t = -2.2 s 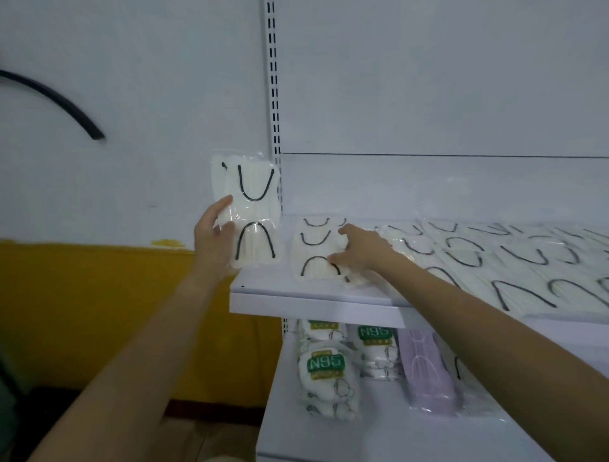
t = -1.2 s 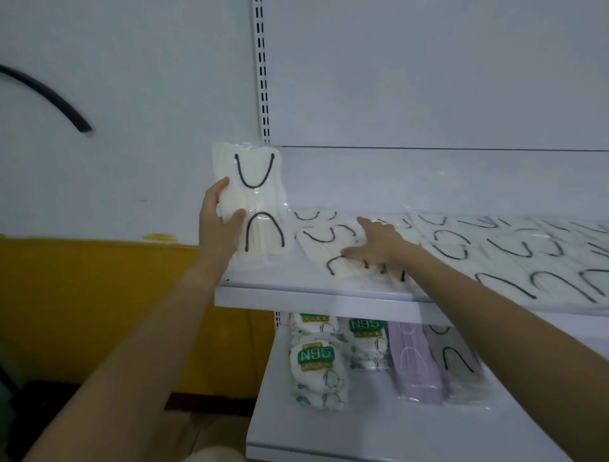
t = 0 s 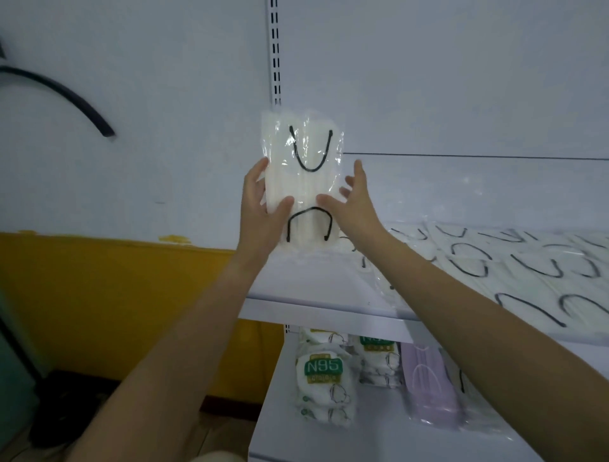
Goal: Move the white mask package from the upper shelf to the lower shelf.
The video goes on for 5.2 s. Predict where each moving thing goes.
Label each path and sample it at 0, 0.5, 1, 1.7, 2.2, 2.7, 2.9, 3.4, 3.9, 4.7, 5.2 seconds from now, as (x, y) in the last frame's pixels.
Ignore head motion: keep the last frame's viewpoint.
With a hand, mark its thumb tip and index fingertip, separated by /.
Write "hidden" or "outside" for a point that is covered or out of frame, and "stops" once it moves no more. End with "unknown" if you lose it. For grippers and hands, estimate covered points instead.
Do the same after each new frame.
stack of white mask packages: (304, 183) (295, 196) (280, 179) (248, 190) (288, 194) (264, 185) (254, 176) (289, 157) (341, 208) (330, 224) (325, 209)
left hand: (292, 198)/(268, 159) (273, 205)/(247, 155) (258, 199)/(258, 169) (231, 207)/(222, 181) (271, 196)/(262, 174) (250, 195)/(242, 173) (243, 183)/(232, 162) (275, 160)/(256, 141) (326, 210)/(314, 176) (317, 220)/(313, 198) (310, 191)/(310, 183)
right hand: (318, 195)/(351, 160) (314, 202)/(338, 153) (331, 216)/(342, 196) (338, 194)/(333, 169) (324, 193)/(324, 182) (340, 216)/(339, 195) (333, 152)/(333, 132) (331, 117)/(328, 106) (416, 256)/(429, 240) (400, 280)/(419, 247) (408, 192)/(408, 168)

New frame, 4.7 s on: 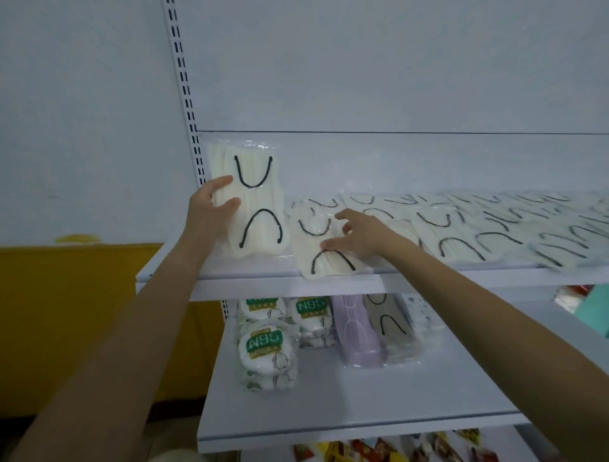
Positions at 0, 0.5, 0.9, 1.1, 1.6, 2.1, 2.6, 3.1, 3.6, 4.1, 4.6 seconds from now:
stack of white mask packages: (251, 200) (244, 185) (267, 162) (261, 161) (257, 169) (321, 166) (581, 436) (539, 407) (484, 334) (453, 324) (466, 335)
left hand: (237, 197)/(232, 175) (225, 167)/(226, 159) (251, 170)/(233, 141) (247, 175)/(204, 137) (234, 195)/(208, 150) (290, 212)/(247, 140) outside/(528, 390) (524, 420)/(488, 374) (488, 356)/(464, 341) (455, 353)/(444, 342) (473, 375)/(457, 358)
right hand: (319, 244)/(334, 214) (317, 163)/(314, 140) (284, 160)/(311, 139) (278, 171)/(302, 147) (280, 189)/(302, 151) (353, 207)/(387, 148) outside (573, 433)/(554, 407) (500, 345)/(489, 332) (464, 331)/(455, 321) (488, 364)/(478, 341)

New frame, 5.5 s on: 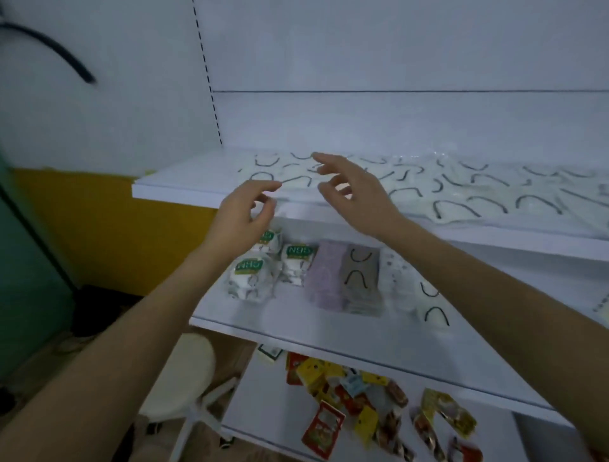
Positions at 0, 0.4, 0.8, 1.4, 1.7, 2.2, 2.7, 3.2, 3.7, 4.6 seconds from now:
stack of white mask packages: hidden (262, 174) (262, 174) (266, 176) (260, 161) (243, 144) (244, 147) (236, 133) (242, 112) (231, 113)
left hand: (271, 197)/(279, 182) (260, 153)/(266, 144) (300, 156)/(303, 148) (266, 160)/(262, 149) (254, 127)/(251, 116) (238, 143)/(240, 129) (236, 144)/(239, 131) (225, 133)/(226, 118) (247, 114)/(243, 102) (229, 117)/(220, 99)
right hand: (320, 182)/(312, 154) (313, 155)/(318, 134) (318, 170)/(332, 147) (284, 150)/(295, 133) (277, 149)/(281, 125) (277, 145)/(283, 131) (273, 155)/(284, 145) (275, 160)/(278, 134) (290, 111)/(287, 98) (285, 112)/(286, 89)

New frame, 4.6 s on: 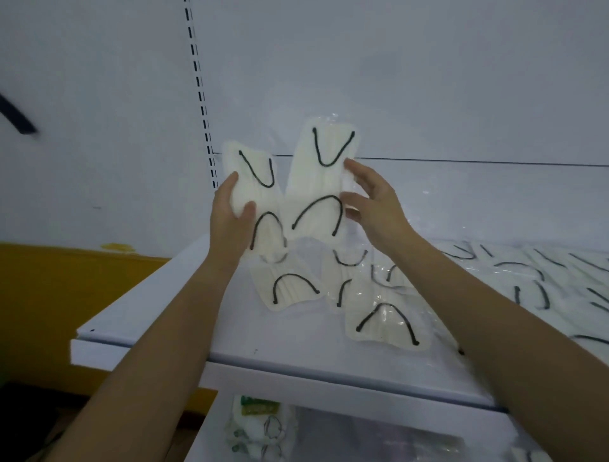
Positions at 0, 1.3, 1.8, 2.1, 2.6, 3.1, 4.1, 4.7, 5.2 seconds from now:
stack of white mask packages: (257, 198) (278, 195) (281, 218) (232, 214) (227, 225) (260, 215) (223, 231) (189, 225) (188, 227)
left hand: (249, 201)/(234, 173) (265, 196)/(246, 164) (269, 218)/(252, 186) (218, 215)/(200, 183) (210, 226)/(191, 192) (251, 188)/(245, 171) (210, 234)/(196, 191) (170, 225)/(158, 194) (173, 228)/(150, 182)
right hand: (341, 195)/(342, 163) (311, 193)/(306, 169) (350, 291)/(370, 248) (334, 251)/(365, 233) (353, 274)/(349, 246) (333, 228)/(351, 174) (321, 239)/(350, 183) (280, 277)/(313, 247) (278, 235)/(325, 185)

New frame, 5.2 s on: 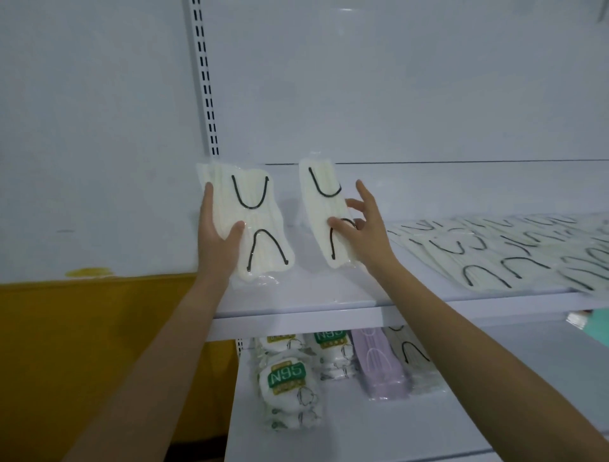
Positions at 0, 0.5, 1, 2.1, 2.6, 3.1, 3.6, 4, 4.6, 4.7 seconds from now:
stack of white mask packages: (249, 221) (358, 191) (348, 214) outside (594, 440) (496, 342) (480, 343) (496, 357) stops
left hand: (239, 223)/(215, 187) (344, 197)/(310, 146) (330, 234)/(311, 194) outside (580, 457)/(551, 423) (503, 363)/(482, 349) (491, 377)/(475, 361) (510, 407)/(490, 385) outside/(589, 398) outside/(599, 351)
right hand: (331, 217)/(357, 179) (371, 204)/(400, 180) (369, 239)/(385, 204) outside outside/(605, 440) (510, 356)/(497, 340) (486, 356)/(476, 344) (524, 385)/(508, 362) outside/(593, 372) outside

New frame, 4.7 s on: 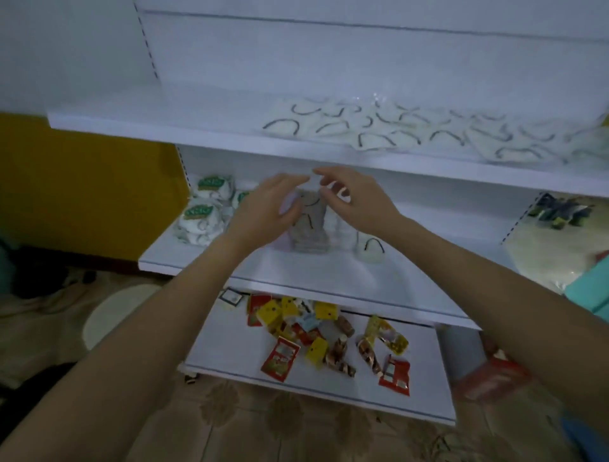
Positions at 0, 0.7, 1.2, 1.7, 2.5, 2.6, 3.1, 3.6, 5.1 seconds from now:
stack of white mask packages: (285, 122) (285, 122) (288, 115) (289, 55) (244, 69) (243, 69) (242, 69) (252, 58) (233, 46)
white mask package: hidden hidden hidden (287, 124) (290, 118) (290, 117) (292, 116) (266, 50) hidden
left hand: (303, 199)/(304, 179) (281, 108)/(278, 95) (290, 109)/(297, 92) (282, 36)/(286, 28) (229, 62)/(224, 36) (227, 64)/(227, 40) (225, 64)/(230, 46) (247, 45)/(243, 36) (225, 46)/(219, 25)
right hand: (321, 188)/(313, 171) (339, 93)/(341, 81) (335, 117)/(344, 94) (349, 44)/(351, 15) (293, 108)/(300, 84) (298, 98)/(298, 75) (288, 102)/(296, 67) (280, 30)/outside (290, 40)/(292, 3)

